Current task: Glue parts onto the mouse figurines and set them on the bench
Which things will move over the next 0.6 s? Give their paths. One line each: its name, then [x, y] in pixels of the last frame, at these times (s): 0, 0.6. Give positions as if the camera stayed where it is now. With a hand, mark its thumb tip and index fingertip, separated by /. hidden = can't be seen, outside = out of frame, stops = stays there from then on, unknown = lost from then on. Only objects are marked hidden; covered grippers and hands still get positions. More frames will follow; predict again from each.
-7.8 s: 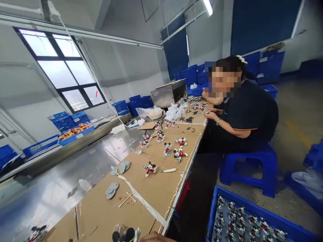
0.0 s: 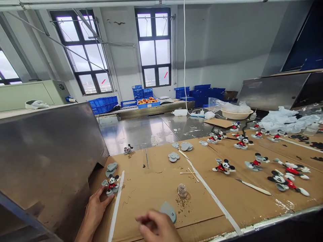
right hand: [134, 218]/[130, 215] [118, 181]/[121, 179]

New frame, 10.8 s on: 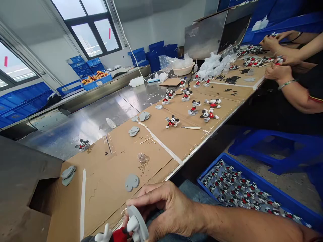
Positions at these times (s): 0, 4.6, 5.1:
Mickey Mouse figurine on grey base: [120, 235] [122, 232] [114, 228]
right hand: outside/[130, 204] outside/[131, 202] outside/[124, 201]

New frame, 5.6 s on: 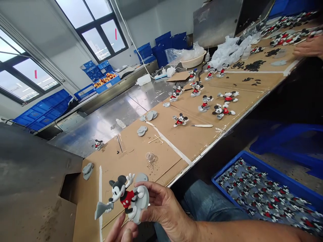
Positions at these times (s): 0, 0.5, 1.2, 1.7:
Mickey Mouse figurine on grey base: [128, 199] [115, 201] [82, 193] [84, 190]
right hand: [136, 227]/[136, 188] [117, 222]/[120, 192] [83, 190]/[88, 186] [85, 190]/[90, 184]

